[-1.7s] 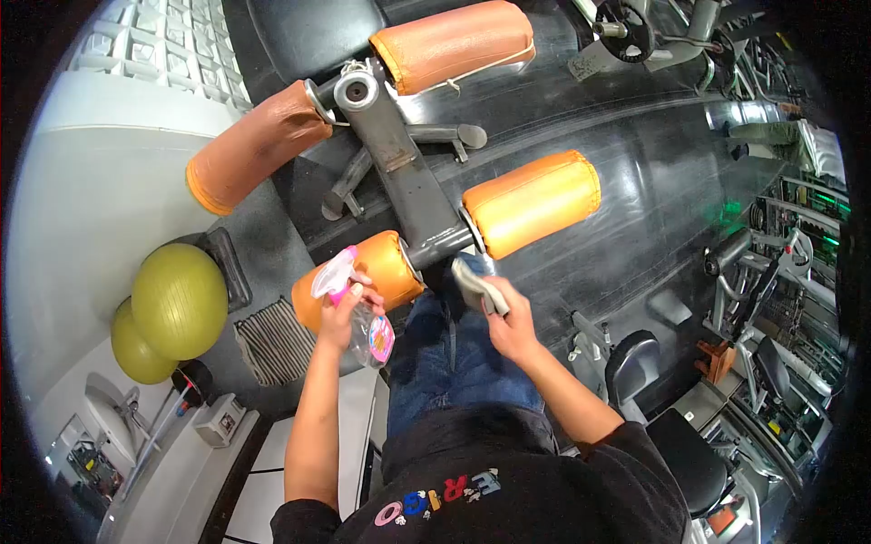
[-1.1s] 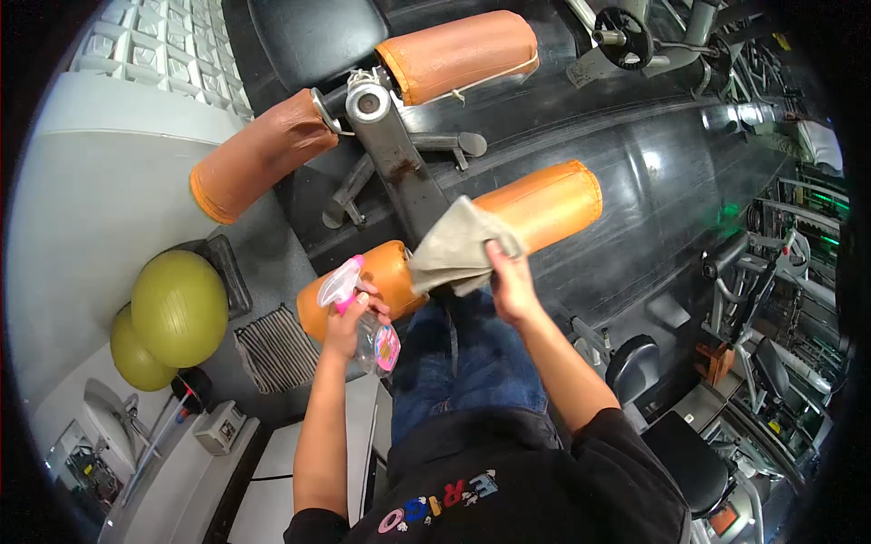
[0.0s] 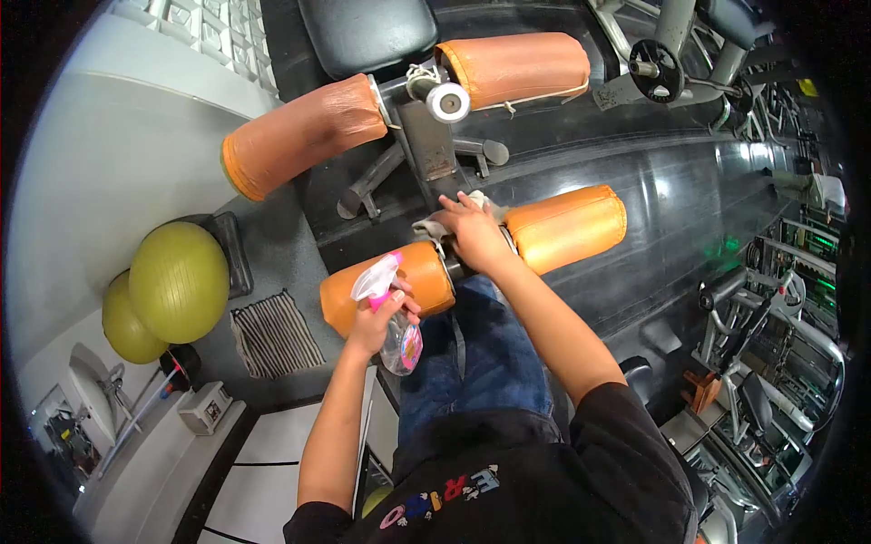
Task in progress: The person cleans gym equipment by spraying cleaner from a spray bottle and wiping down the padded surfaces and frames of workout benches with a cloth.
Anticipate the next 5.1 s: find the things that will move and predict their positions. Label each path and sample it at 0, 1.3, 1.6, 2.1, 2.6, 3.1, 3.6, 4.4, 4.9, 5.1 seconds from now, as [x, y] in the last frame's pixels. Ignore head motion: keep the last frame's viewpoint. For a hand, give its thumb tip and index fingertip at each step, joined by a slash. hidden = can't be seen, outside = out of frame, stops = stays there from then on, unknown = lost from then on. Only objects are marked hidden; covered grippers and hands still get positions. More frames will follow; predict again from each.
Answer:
clear spray bottle with pink and white trigger: [392, 316] [394, 319] [394, 313] [412, 328] [410, 363] [403, 375] [433, 393] [647, 342] [795, 291] [807, 265]
beige cleaning cloth: [459, 220] [449, 226] [496, 338] [568, 337] [536, 315] [507, 135] [443, 229] [676, 334] [807, 306] [824, 276]
left hand: [400, 293]/[406, 288] [400, 289]/[403, 285] [399, 280]/[403, 278] [430, 313]/[425, 307] [428, 356]/[420, 350] [427, 372]/[414, 364] [460, 385]/[441, 371] [661, 356]/[658, 338] [799, 305]/[790, 286] [812, 278]/[803, 259]
right hand: [458, 234]/[436, 216] [453, 239]/[451, 228] [506, 343]/[502, 329] [586, 330]/[575, 305] [538, 299]/[530, 279] [500, 139]/[497, 134] [450, 208]/[437, 210] [680, 341]/[674, 313] [811, 297]/[811, 280] [824, 279]/[826, 255]

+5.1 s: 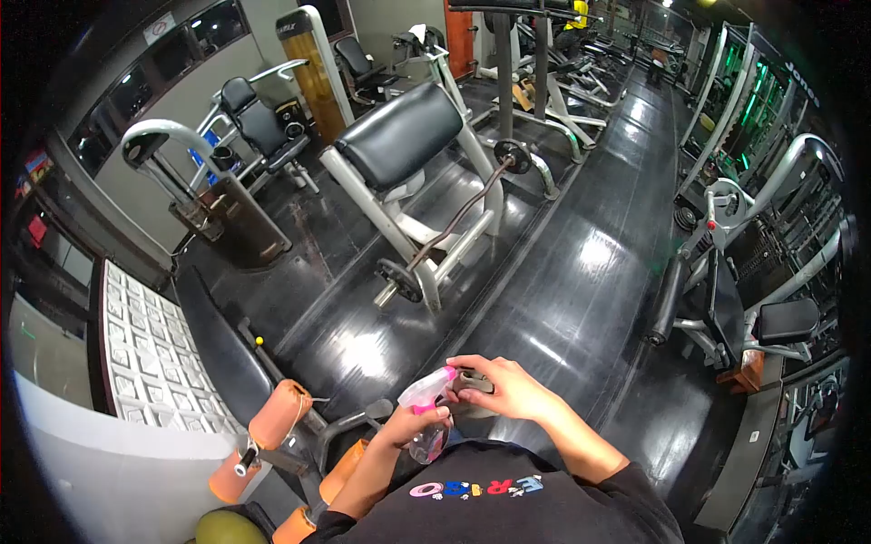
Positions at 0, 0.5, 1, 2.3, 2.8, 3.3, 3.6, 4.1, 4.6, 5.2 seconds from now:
clear spray bottle with pink and white trigger: [429, 411] [451, 281] [497, 201] [490, 122] [491, 116] [461, 128] [413, 127] [367, 131] [361, 139] [364, 148]
beige cleaning cloth: [470, 386] [490, 277] [530, 192] [501, 116] [501, 126] [480, 130] [477, 122] [468, 125] [451, 133] [381, 73]
left hand: [447, 412]/[451, 393] [468, 284]/[483, 265] [509, 196]/[510, 189] [496, 124]/[497, 121] [496, 117]/[491, 118] [465, 121]/[452, 123] [405, 114]/[396, 123] [358, 113]/[362, 127] [355, 123]/[358, 136] [356, 136]/[351, 142]
right hand: [465, 394]/[454, 365] [497, 279]/[499, 258] [542, 195]/[541, 186] [505, 120]/[500, 111] [500, 127]/[491, 129] [489, 129]/[481, 133] [482, 121]/[474, 123] [470, 123]/[465, 123] [452, 130]/[447, 131] [382, 77]/[382, 74]

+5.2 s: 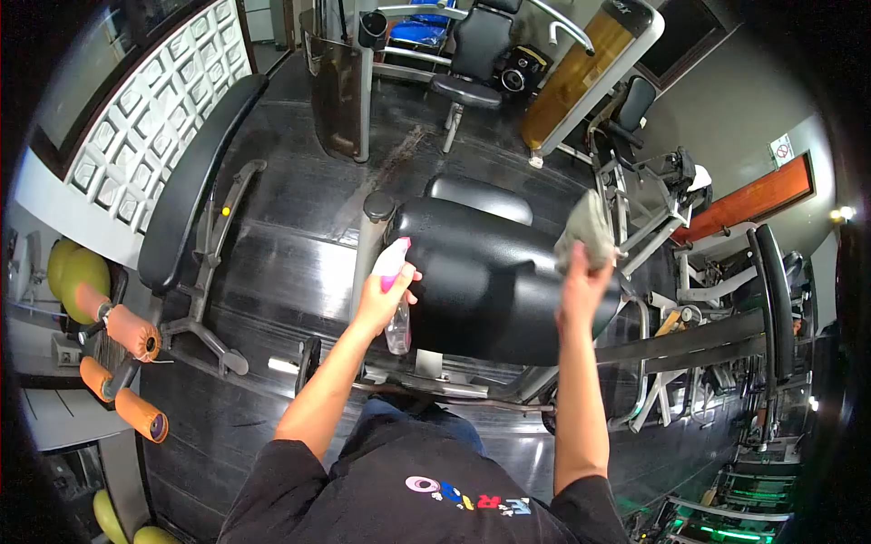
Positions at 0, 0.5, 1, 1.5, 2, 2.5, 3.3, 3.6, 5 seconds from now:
clear spray bottle with pink and white trigger: [395, 295] [387, 293] [387, 291] [387, 292] [388, 291] [396, 301] [471, 312] [501, 317] [425, 298]
beige cleaning cloth: [588, 234] [418, 202] [430, 211] [431, 243] [436, 266] [561, 379] [562, 367] [581, 380] [515, 247]
left hand: [409, 266]/[409, 251] [392, 269]/[404, 270] [389, 268]/[402, 268] [388, 265]/[401, 267] [385, 264]/[397, 267] [402, 270]/[405, 271] [503, 285]/[482, 287] [529, 293]/[512, 291] [433, 268]/[439, 271]
right hand: [576, 245]/[589, 234] [425, 214]/[421, 194] [446, 225]/[437, 204] [452, 261]/[432, 239] [451, 283]/[445, 265] [562, 389]/[565, 372] [570, 367]/[565, 354] [593, 374]/[585, 364] [507, 275]/[503, 242]

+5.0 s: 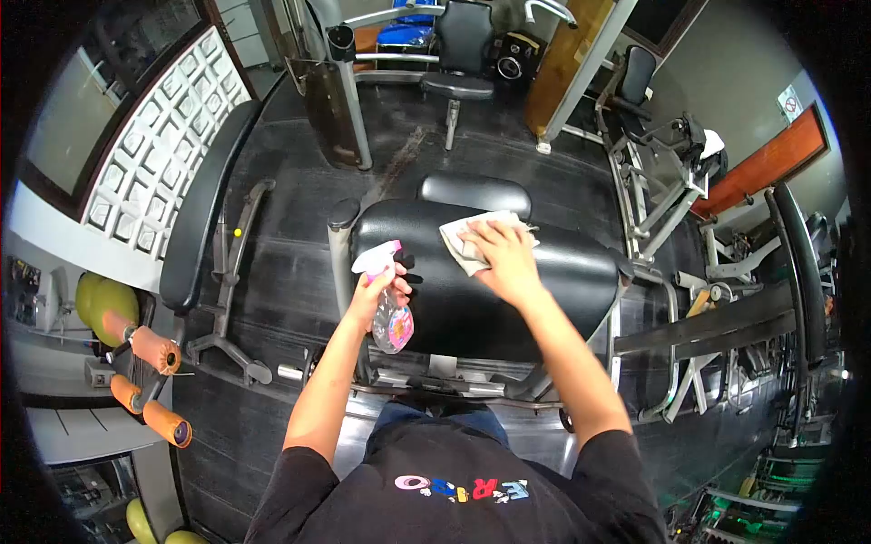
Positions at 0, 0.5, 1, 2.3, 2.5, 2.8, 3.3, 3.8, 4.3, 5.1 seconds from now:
clear spray bottle with pink and white trigger: [388, 299] [384, 298] [383, 297] [384, 301] [385, 301] [390, 300] [508, 303] [555, 314] [549, 324] [442, 308]
beige cleaning cloth: [479, 238] [457, 210] [438, 192] [594, 255] [575, 293] [513, 391] [539, 381] [560, 369] [582, 359] [571, 233]
left hand: [392, 269]/[402, 271] [392, 277]/[401, 275] [392, 277]/[402, 276] [387, 274]/[400, 275] [386, 273]/[401, 275] [395, 276]/[405, 276] [541, 281]/[532, 284] [581, 298]/[571, 297] [568, 301]/[560, 301] [442, 280]/[450, 277]
right hand: [476, 269]/[464, 234] [463, 224]/[453, 201] [438, 203]/[440, 191] [592, 271]/[596, 244] [572, 306]/[585, 283] [513, 386]/[516, 376] [538, 382]/[536, 370] [561, 373]/[555, 362] [581, 365]/[576, 353] [576, 240]/[569, 227]

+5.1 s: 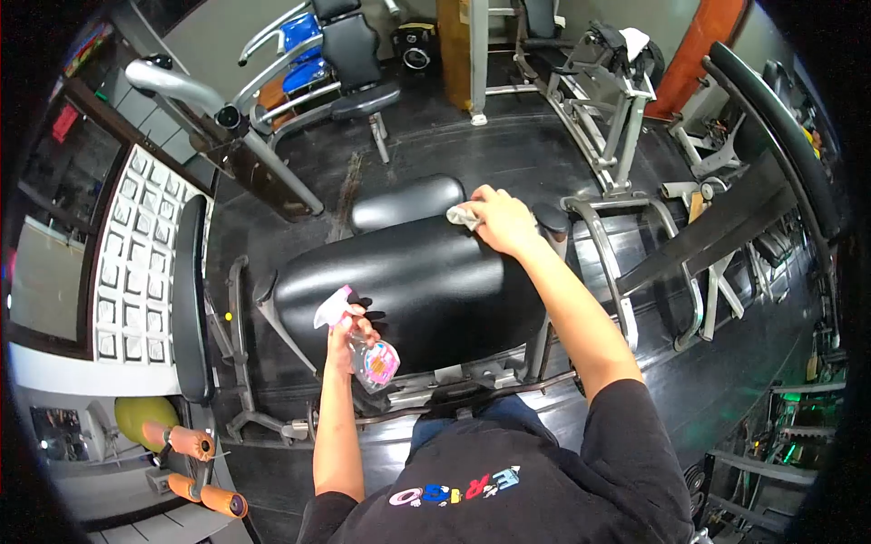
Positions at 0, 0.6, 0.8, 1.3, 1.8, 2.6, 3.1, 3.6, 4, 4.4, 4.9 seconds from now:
clear spray bottle with pink and white trigger: [359, 343] [359, 339] [357, 339] [356, 339] [354, 344] [308, 352] [310, 351] [308, 352] [311, 352] [297, 406] [343, 399]
beige cleaning cloth: [467, 215] [503, 209] [514, 202] [513, 250] [384, 282] [332, 250] [431, 211] [486, 197] [307, 254] [400, 235] [525, 295]
left hand: [346, 318]/[359, 311] [342, 320]/[358, 311] [344, 321]/[359, 312] [343, 319]/[359, 311] [344, 320]/[358, 314] [293, 334]/[311, 326] [299, 333]/[316, 325] [301, 337]/[318, 328] [305, 335]/[314, 328] [299, 395]/[290, 373] [353, 388]/[355, 377]
right hand: [474, 219]/[462, 210] [512, 214]/[504, 208] [525, 207]/[513, 197] [529, 272]/[515, 242] [409, 293]/[384, 280] [341, 255]/[341, 249] [433, 219]/[436, 209] [487, 207]/[500, 198] [316, 257]/[323, 248] [411, 244]/[409, 231] [521, 299]/[529, 292]

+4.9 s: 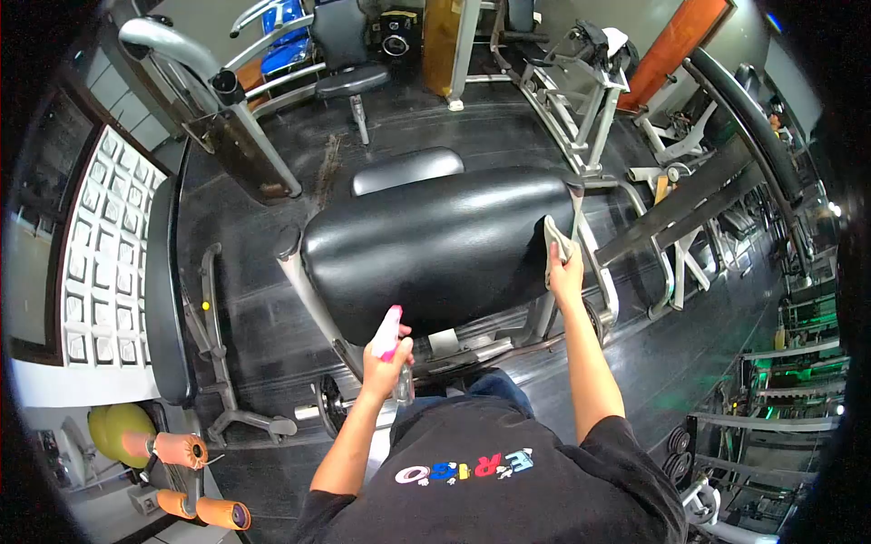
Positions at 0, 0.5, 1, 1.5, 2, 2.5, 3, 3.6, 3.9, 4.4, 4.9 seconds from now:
clear spray bottle with pink and white trigger: [395, 354] [490, 332] [527, 319] [529, 339] [517, 342] [475, 302] [451, 279] stops
beige cleaning cloth: [555, 242] [573, 304] [563, 320] [568, 327] [563, 316] [556, 304] [555, 266] [543, 229] [563, 264] [558, 277] [550, 304]
left hand: [409, 339]/[406, 328] [506, 313]/[505, 315] [542, 307]/[532, 311] [544, 338]/[526, 344] [534, 338]/[520, 338] [491, 291]/[487, 280] [462, 262]/[462, 262] stops
right hand: [553, 244]/[556, 240] [583, 300]/[576, 300] [568, 318]/[557, 316] [572, 324]/[561, 322] unknown

